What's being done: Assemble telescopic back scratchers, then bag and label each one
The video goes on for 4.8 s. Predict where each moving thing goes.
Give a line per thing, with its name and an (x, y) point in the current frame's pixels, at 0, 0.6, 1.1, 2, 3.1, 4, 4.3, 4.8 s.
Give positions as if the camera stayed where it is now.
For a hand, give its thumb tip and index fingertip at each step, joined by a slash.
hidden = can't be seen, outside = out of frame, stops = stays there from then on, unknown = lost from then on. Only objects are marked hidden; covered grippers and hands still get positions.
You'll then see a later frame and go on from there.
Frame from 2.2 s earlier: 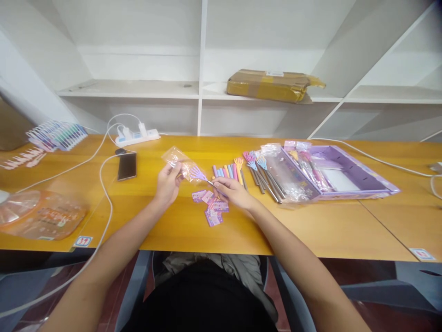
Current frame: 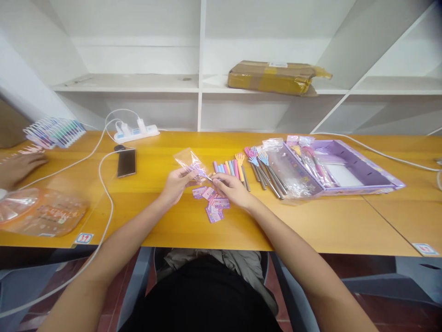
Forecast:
purple back scratcher: (210, 180) (196, 170) (185, 164) (183, 163) (191, 167) (190, 165) (191, 164) (195, 165)
clear plastic bag: (189, 163) (176, 156) (160, 153) (182, 162) (188, 162) (185, 160) (187, 159) (190, 159)
left hand: (198, 171)/(199, 173) (192, 165)/(191, 169) (185, 160)/(183, 164) (199, 172)/(197, 179) (212, 189)/(208, 184) stops
right hand: (213, 181)/(213, 186) (211, 181)/(215, 188) (216, 179)/(212, 173) (208, 193)/(211, 176) (211, 183)/(211, 177) (217, 176)/(216, 170) (209, 187)/(209, 176) (213, 179)/(215, 184)

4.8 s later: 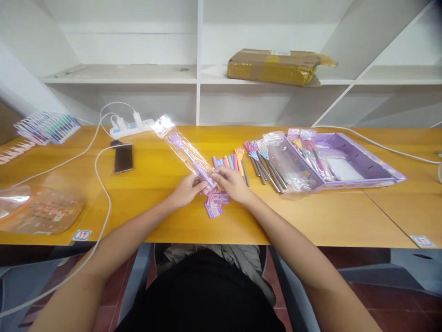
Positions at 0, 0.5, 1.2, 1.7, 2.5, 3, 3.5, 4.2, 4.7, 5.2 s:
purple back scratcher: (193, 160) (209, 191) (210, 235) (205, 235) (205, 240) stops
clear plastic bag: (188, 154) (208, 186) (211, 239) (205, 240) stops
pink label card: hidden hidden hidden hidden (221, 195) (212, 180) (214, 181) (213, 184) stops
left hand: (211, 184)/(207, 182) (208, 198)/(204, 205) (212, 189)/(215, 186) (210, 186)/(211, 187) (207, 180)/(203, 191) (202, 173)/(205, 187) (213, 194)/(212, 183) (212, 194)/(211, 183) (212, 195)/(212, 186) (213, 194)/(212, 187)
right hand: (211, 175)/(214, 180) (203, 185)/(211, 186) (205, 232)/(213, 237) (221, 205)/(220, 209) (224, 197)/(223, 199) (212, 180)/(211, 180) (217, 180)/(217, 175) (218, 182)/(222, 181) (217, 183)/(220, 181) (218, 183)/(217, 183)

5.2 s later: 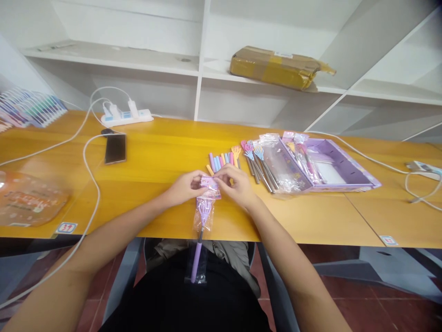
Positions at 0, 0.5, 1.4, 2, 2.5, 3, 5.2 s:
clear plastic bag: (201, 233) (201, 233) (199, 232) (199, 232) (201, 233) (202, 234) (303, 154)
pink label card: (209, 183) (207, 182) (203, 189) (203, 189) (207, 190) (208, 192) hidden
left hand: (208, 191)/(208, 183) (208, 190)/(208, 180) (203, 174)/(202, 180) (203, 172)/(204, 178) (211, 194)/(211, 187) (212, 195)/(215, 188) (200, 178)/(207, 176)
right hand: (215, 179)/(214, 180) (214, 179)/(215, 180) (213, 188)/(206, 184) (213, 185)/(205, 184) (217, 185)/(210, 191) (217, 186)/(212, 187) (307, 166)/(306, 160)

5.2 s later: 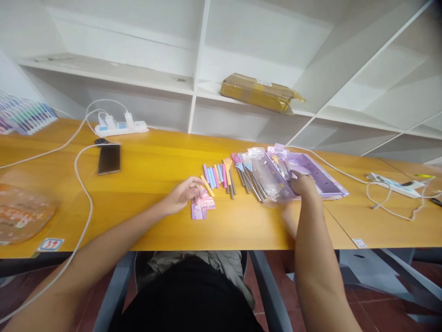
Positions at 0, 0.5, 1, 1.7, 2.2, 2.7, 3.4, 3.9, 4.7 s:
metal rod with yellow claw: hidden hidden hidden hidden (258, 173) (265, 178) (291, 155) (239, 171) (237, 174)
metal rod with blue claw: (249, 182) (249, 182) (249, 182) (249, 182) (243, 169) (244, 170) (254, 179) stops
left hand: (198, 188)/(203, 186) (199, 190)/(198, 191) (208, 198)/(216, 186) (206, 195)/(207, 195) (197, 191)/(200, 190) (195, 191)/(200, 188) (195, 183)/(198, 181) (194, 184)/(197, 184) (191, 185)/(196, 184)
right hand: (290, 177)/(289, 171) (264, 156)/(260, 159) (256, 170)/(256, 171) (256, 163)/(255, 166) (253, 169)/(258, 176) (252, 173)/(260, 180) (285, 150)/(278, 156) (243, 161)/(235, 173) (237, 167)/(229, 177)

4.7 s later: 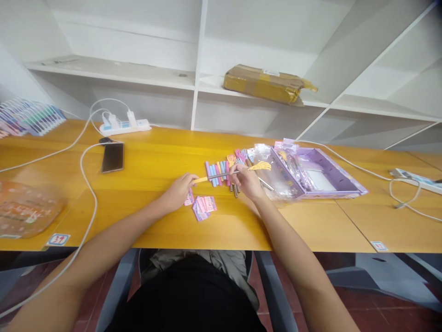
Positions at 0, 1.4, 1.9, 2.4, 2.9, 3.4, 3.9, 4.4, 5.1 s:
metal rod with yellow claw: (239, 172) (237, 174) (237, 175) (234, 176) (233, 177) (232, 178) (230, 179) (230, 178) (228, 181)
left hand: (192, 183)/(198, 182) (192, 186)/(199, 184) (192, 187)/(199, 186) (194, 187)/(201, 187) stops
right hand: (239, 164)/(231, 174) (236, 167)/(225, 175) (234, 169)/(224, 177) (228, 171)/(218, 179) (225, 173)/(213, 181) (222, 175)/(210, 182) (219, 177)/(207, 184) (232, 166)/(220, 180) (227, 171)/(212, 184)

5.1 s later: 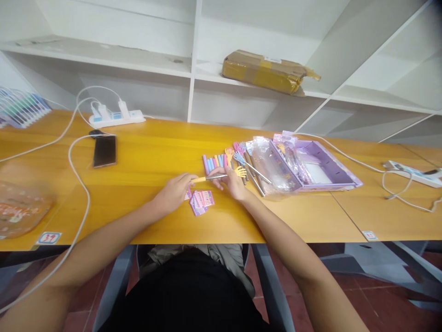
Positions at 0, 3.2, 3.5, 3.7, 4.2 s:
yellow handle grip: (198, 180) (195, 176) (193, 177) (195, 177) (193, 188)
metal rod with yellow claw: (225, 175) (219, 169) (219, 171) (221, 176) (226, 192)
left hand: (193, 183)/(199, 182) (190, 179)/(194, 178) (191, 179)/(193, 179) (193, 180)/(193, 183) (181, 188)/(187, 190)

